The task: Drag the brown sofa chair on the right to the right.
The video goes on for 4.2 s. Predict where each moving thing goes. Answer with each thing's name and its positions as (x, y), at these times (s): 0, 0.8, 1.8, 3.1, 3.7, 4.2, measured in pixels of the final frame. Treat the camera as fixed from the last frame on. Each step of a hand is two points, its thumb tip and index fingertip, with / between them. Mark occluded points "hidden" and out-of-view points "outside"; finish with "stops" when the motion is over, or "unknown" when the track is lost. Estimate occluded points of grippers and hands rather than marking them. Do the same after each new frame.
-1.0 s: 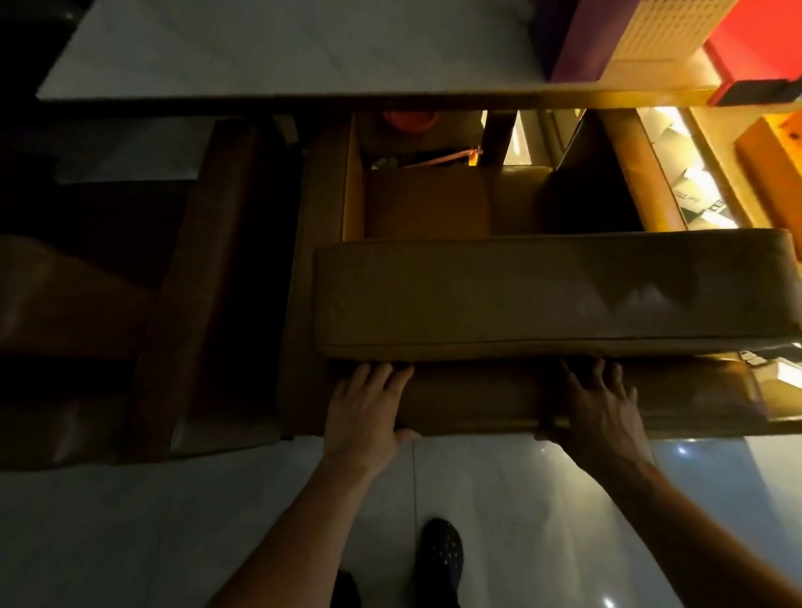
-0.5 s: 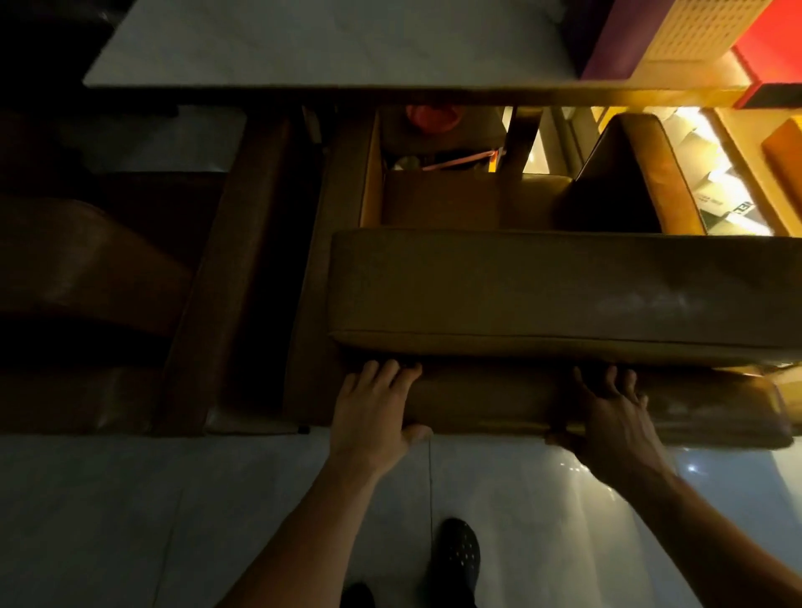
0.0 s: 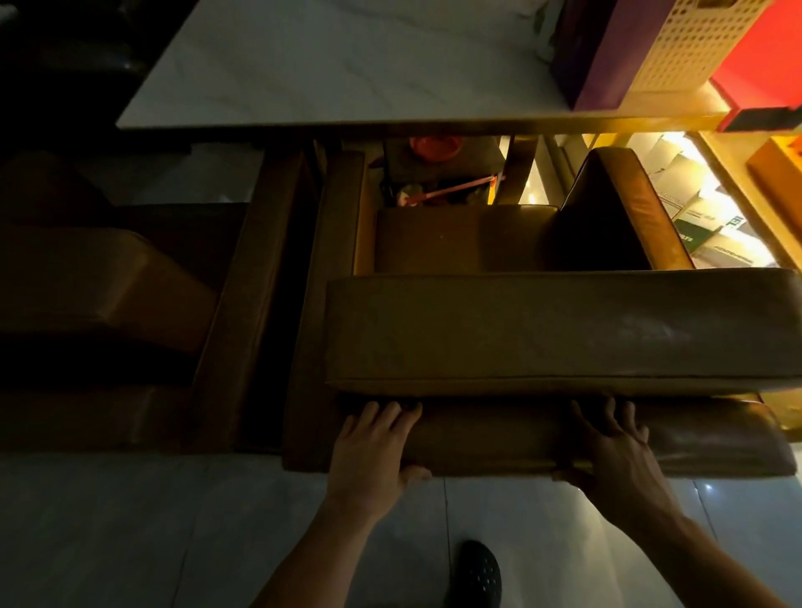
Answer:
brown leather sofa chair: (533, 326) (532, 291) (523, 293) (487, 296) stops
brown leather sofa chair: (107, 307) (107, 307) (107, 307) outside (30, 291) (21, 283)
left hand: (437, 466)/(419, 399) (434, 415)/(421, 356) (426, 419)/(413, 361) (60, 440)/(73, 368) (70, 450)/(90, 390) (78, 442)/(97, 383)
right hand: (554, 480)/(571, 401) (544, 428)/(565, 359) (533, 425)/(558, 355) (103, 446)/(135, 392) (101, 425)/(109, 372) (102, 422)/(118, 365)

